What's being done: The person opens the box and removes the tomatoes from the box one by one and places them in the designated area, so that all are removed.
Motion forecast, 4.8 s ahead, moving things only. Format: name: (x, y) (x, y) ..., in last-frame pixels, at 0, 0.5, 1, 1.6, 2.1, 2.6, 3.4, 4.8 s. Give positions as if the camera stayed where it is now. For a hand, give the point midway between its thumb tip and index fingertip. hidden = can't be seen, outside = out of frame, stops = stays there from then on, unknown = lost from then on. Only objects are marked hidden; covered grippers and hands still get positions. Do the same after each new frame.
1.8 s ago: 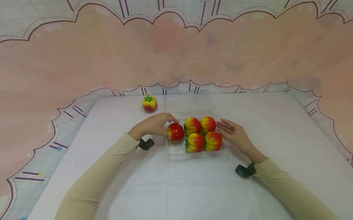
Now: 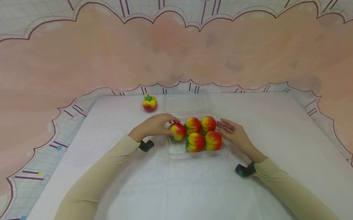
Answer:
red and yellow tomato: (177, 132) (177, 133) (177, 132) (178, 134) (178, 136) (178, 136) (178, 134) (175, 124)
left hand: (174, 130) (173, 131) (172, 130) (173, 130) (173, 133) (173, 133) (173, 131) (169, 121)

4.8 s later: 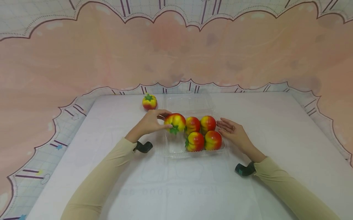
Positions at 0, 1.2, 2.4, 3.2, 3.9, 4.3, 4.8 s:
red and yellow tomato: (175, 123) (158, 109) (135, 101) (133, 103) (133, 105) stops
left hand: (169, 121) (150, 109) (127, 100) (125, 102) (125, 103) stops

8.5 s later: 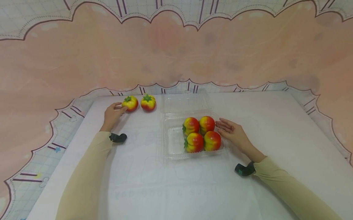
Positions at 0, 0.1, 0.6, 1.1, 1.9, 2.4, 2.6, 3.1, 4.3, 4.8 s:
left hand: (120, 105) (120, 105) (125, 106) (124, 105) (123, 105) (134, 106) (144, 110) (160, 118) (185, 133) (189, 135)

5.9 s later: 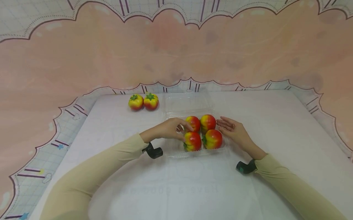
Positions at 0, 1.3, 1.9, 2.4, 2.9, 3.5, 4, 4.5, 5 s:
left hand: (186, 136) (179, 137) (179, 136) (180, 138) (181, 139) stops

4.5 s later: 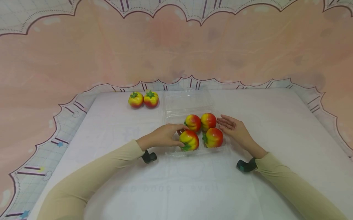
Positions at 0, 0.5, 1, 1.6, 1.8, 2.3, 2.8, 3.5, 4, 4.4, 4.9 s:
red and yellow tomato: (189, 141) (188, 142) (189, 142) (188, 140) (187, 137) (183, 129) (173, 119) (156, 113) (142, 109) (132, 107) (124, 104)
left hand: (183, 138) (183, 138) (182, 139) (183, 136) (182, 133) (177, 125) (167, 117) (149, 111) (135, 107) (125, 105) (117, 102)

